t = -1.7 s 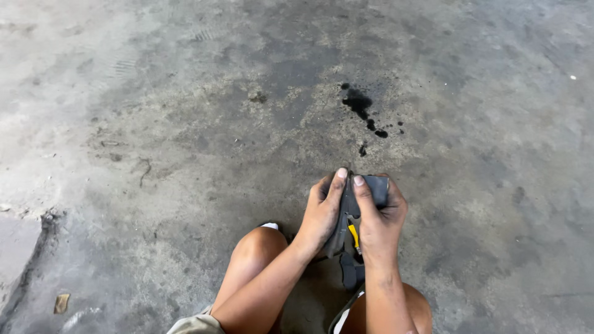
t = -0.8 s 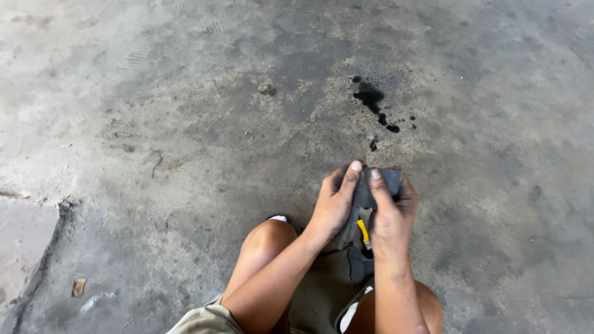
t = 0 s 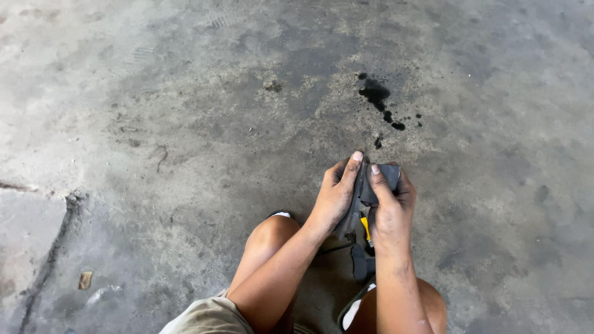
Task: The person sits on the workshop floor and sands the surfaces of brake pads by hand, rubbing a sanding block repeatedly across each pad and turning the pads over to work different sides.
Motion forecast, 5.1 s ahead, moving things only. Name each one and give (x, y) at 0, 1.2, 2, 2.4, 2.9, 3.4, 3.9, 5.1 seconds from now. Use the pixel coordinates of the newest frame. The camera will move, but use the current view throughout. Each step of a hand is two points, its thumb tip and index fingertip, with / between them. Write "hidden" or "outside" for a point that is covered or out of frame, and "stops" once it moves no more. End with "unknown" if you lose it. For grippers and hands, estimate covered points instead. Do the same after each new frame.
dark gray brake pad: (355, 199) (364, 195) (362, 193) (366, 200) (387, 200) (375, 188) (388, 189) (382, 166)
gray sandpaper sanding block: (383, 182) (392, 177) (398, 182) (401, 187) (429, 173) (412, 170) (427, 165) (419, 143)
left hand: (362, 154)/(373, 168) (366, 143)/(381, 159) (362, 137)/(378, 162) (373, 138)/(385, 162) (394, 132)/(397, 159) (386, 120)/(399, 147) (399, 123)/(402, 151) (396, 100)/(399, 130)
right hand: (379, 168)/(378, 173) (386, 164)/(385, 169) (393, 169)/(392, 170) (391, 172)/(392, 176) (413, 158)/(416, 163) (407, 152)/(409, 157) (415, 148)/(415, 157) (411, 129)/(412, 133)

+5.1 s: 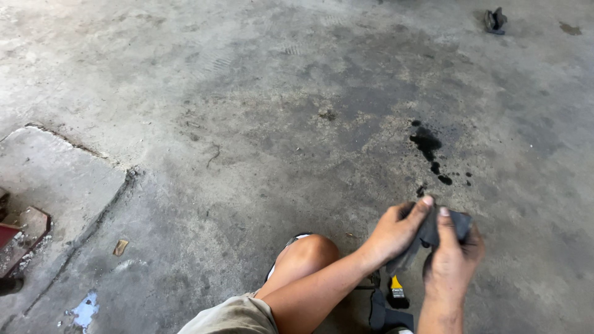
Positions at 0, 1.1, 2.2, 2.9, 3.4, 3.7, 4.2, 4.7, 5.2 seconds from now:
dark gray brake pad: (416, 238) (418, 232) (410, 219) (424, 228) (418, 216) (416, 216) (421, 217) (424, 229) (418, 236)
gray sandpaper sanding block: (449, 226) (454, 219) (445, 211) (463, 210) (452, 209) (452, 208) (462, 196) (461, 215) (463, 217)
left hand: (434, 194)/(435, 213) (432, 180)/(433, 202) (427, 168)/(431, 194) (439, 177)/(434, 201) (437, 166)/(435, 192) (435, 167)/(441, 191) (435, 166)/(435, 189) (444, 178)/(446, 204) (438, 182)/(437, 208)
right hand: (444, 214)/(445, 217) (444, 204)/(443, 211) (440, 193)/(439, 200) (452, 197)/(449, 207) (450, 193)/(449, 199) (452, 190)/(449, 194) (451, 185)/(447, 192) (457, 198)/(454, 207) (454, 202)/(451, 209)

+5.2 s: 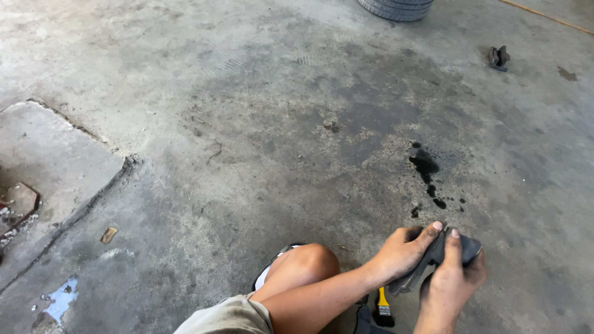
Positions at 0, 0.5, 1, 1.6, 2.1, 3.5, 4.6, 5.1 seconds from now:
dark gray brake pad: (420, 262) (418, 259) (420, 253) (413, 259) (407, 263) (411, 278) (406, 267) (404, 265)
gray sandpaper sanding block: (460, 249) (458, 245) (451, 250) (439, 257) (438, 253) (440, 282) (429, 270) (431, 267)
left hand: (442, 217)/(438, 238) (441, 216)/(437, 239) (440, 218)/(438, 247) (429, 230)/(434, 246) (419, 232)/(424, 248) (424, 248)/(424, 259) (419, 239)/(419, 252) (416, 238)/(415, 252)
right hand: (453, 235)/(450, 241) (450, 232)/(448, 237) (450, 233)/(449, 240) (440, 243)/(436, 252) (431, 242)/(427, 251) (433, 270)/(430, 279) (426, 257)/(424, 265) (426, 255)/(423, 263)

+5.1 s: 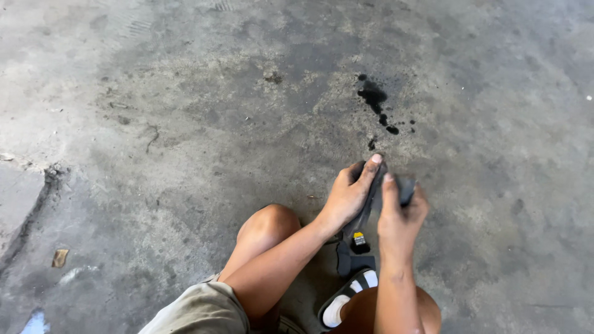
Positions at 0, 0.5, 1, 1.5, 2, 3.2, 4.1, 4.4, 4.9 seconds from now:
dark gray brake pad: (367, 197) (370, 204) (372, 207) (368, 205) (371, 207) (376, 213) (366, 204) (339, 186) (353, 181)
gray sandpaper sanding block: (400, 190) (401, 194) (404, 195) (396, 200) (405, 195) (409, 203) (397, 196) (387, 217) (401, 190)
left hand: (376, 159)/(377, 177) (379, 167)/(385, 183) (378, 168)/(384, 188) (377, 167)/(383, 186) (380, 166)/(384, 189) (385, 173)/(388, 193) (373, 162)/(379, 181) (339, 144)/(343, 175) (351, 152)/(369, 171)
right hand: (392, 177)/(389, 188) (392, 185)/(391, 198) (394, 187)/(391, 198) (391, 185)/(391, 200) (393, 185)/(394, 202) (401, 190)/(399, 206) (386, 184)/(383, 197) (371, 217)/(373, 226) (394, 179)/(390, 187)

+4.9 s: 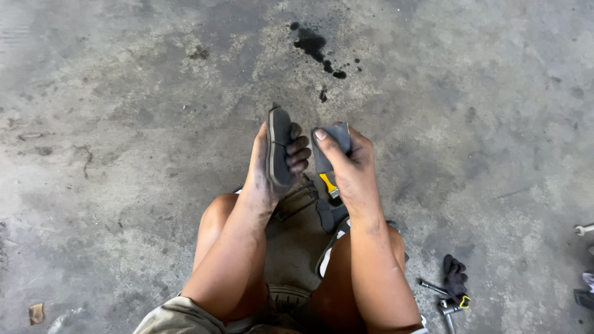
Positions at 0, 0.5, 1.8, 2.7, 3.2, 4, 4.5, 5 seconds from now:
dark gray brake pad: (279, 148) (285, 155) (237, 174) (230, 181) (226, 172) (237, 171) (240, 167) (247, 180)
gray sandpaper sanding block: (332, 145) (338, 155) (268, 174) (253, 170) (242, 153) (264, 157) (268, 155) (275, 154)
left hand: (268, 115)/(293, 132) (253, 117)/(289, 147) (208, 118)/(249, 161) (207, 124)/(242, 164) (208, 119)/(233, 157) (218, 117)/(249, 168) (221, 112)/(255, 158) (226, 120)/(254, 167)
right hand: (320, 134)/(320, 145) (323, 148)/(329, 161) (248, 164)/(260, 171) (236, 157)/(247, 173) (228, 148)/(236, 159) (250, 148)/(255, 155) (254, 141)/(264, 158) (259, 146)/(264, 160)

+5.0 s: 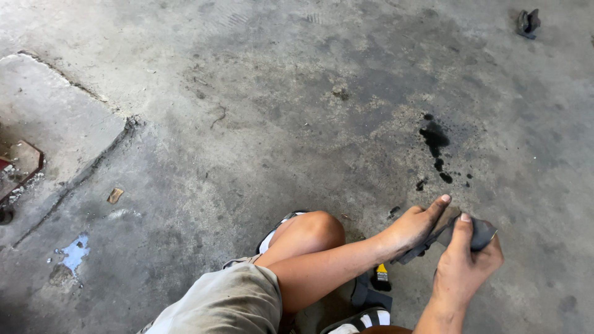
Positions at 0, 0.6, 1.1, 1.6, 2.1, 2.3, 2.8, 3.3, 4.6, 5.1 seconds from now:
dark gray brake pad: (431, 235) (433, 241) (426, 233) (423, 227) (420, 231) (415, 224) (424, 231) (419, 225) (438, 266) (433, 261)
gray sandpaper sanding block: (471, 234) (476, 240) (463, 237) (453, 232) (457, 228) (443, 230) (461, 230) (453, 226) (491, 268) (481, 267)
left hand: (449, 189)/(441, 230) (453, 194)/(444, 237) (445, 190)/(446, 230) (437, 184)/(438, 221) (432, 187)/(430, 224) (427, 185)/(432, 219) (435, 190)/(437, 225) (432, 184)/(443, 214) (456, 222)/(459, 252) (450, 224)/(453, 251)
right hand: (464, 220)/(454, 230) (465, 230)/(457, 240) (455, 221)/(454, 234) (450, 218)/(447, 226) (448, 215)/(441, 224) (438, 215)/(433, 228) (452, 217)/(445, 227) (445, 213)/(440, 224) (483, 257)/(471, 264) (478, 252)/(469, 261)

